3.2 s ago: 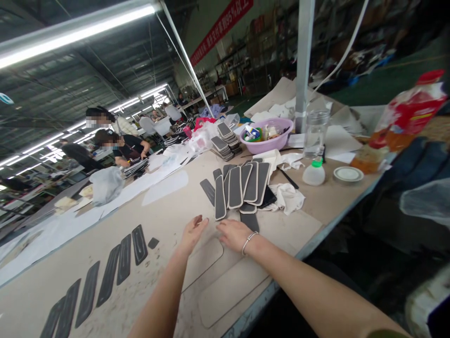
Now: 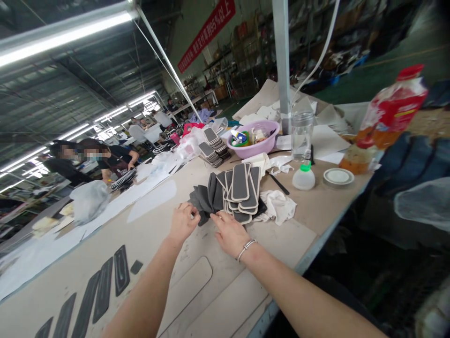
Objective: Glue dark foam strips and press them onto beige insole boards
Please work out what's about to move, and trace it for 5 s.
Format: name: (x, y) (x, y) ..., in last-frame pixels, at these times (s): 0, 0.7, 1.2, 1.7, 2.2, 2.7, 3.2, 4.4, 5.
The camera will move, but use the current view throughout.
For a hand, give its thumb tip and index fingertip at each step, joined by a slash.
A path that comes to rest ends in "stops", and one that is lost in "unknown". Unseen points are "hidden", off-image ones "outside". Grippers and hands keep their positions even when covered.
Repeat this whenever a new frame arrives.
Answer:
dark foam strip: (200, 203) (194, 207) (156, 258) outside outside outside outside (177, 300) (177, 299)
dark foam strip: hidden (213, 207) (211, 214) (236, 207) (209, 220) (254, 224) stops
left hand: (196, 213)/(196, 215) (195, 220)/(197, 220) (130, 290)/(130, 287) outside outside outside outside (140, 336)/outside (142, 332)/outside
right hand: (217, 233)/(211, 214) (226, 215)/(221, 201) (247, 203)/(251, 198) (208, 269)/(189, 249) (210, 232)/(203, 219) (196, 268)/(195, 261) (179, 319)/(180, 327) (206, 266)/(207, 261) (206, 267)/(206, 262)

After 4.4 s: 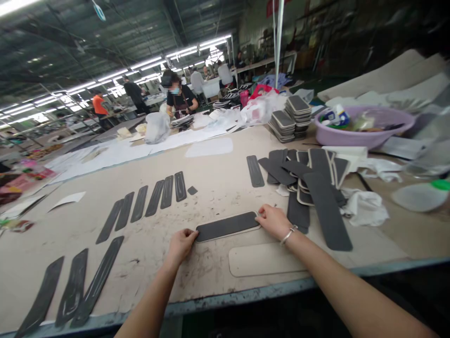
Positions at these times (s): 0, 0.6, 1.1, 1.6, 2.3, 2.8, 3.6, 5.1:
dark foam strip: (226, 226) (227, 226) (225, 226) (226, 225) (222, 227) (227, 225) (223, 223) (218, 183)
beige insole board: (227, 232) (227, 232) (227, 232) (227, 232) (222, 230) (229, 227) (226, 226) (218, 184)
left hand: (197, 232)/(194, 239) (197, 230)/(195, 238) (198, 230)/(194, 238) (198, 229)/(192, 230) (250, 234)/(242, 215) (209, 239)/(207, 220) (210, 233)/(207, 221) (262, 185)/(258, 187)
right hand: (258, 217)/(259, 214) (258, 218)/(258, 214) (259, 218)/(258, 214) (259, 219)/(256, 214) (258, 219)/(255, 216) (258, 214)/(259, 215) (247, 238)/(248, 212) (283, 221)/(280, 214)

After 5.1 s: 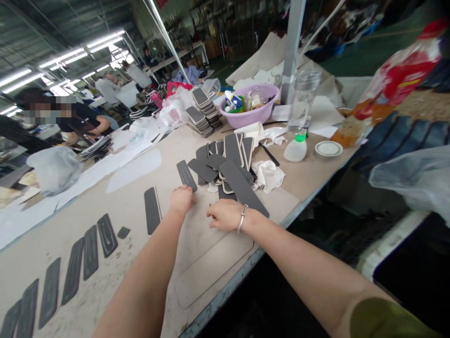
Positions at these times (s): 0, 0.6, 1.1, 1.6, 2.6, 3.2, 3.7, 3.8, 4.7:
dark foam strip: (186, 176) (161, 224) (143, 310) (171, 314) (194, 276) (197, 273) (197, 277) stops
left hand: (191, 194)/(190, 196) (122, 256)/(120, 252) outside outside (153, 313)/(154, 320) (159, 313)/(157, 325) outside/(155, 325) outside/(161, 331) outside/(167, 329)
right hand: (211, 226)/(209, 218) (205, 275)/(198, 259) (197, 248)/(195, 248) (213, 271)/(212, 267) (223, 246)/(222, 239) stops

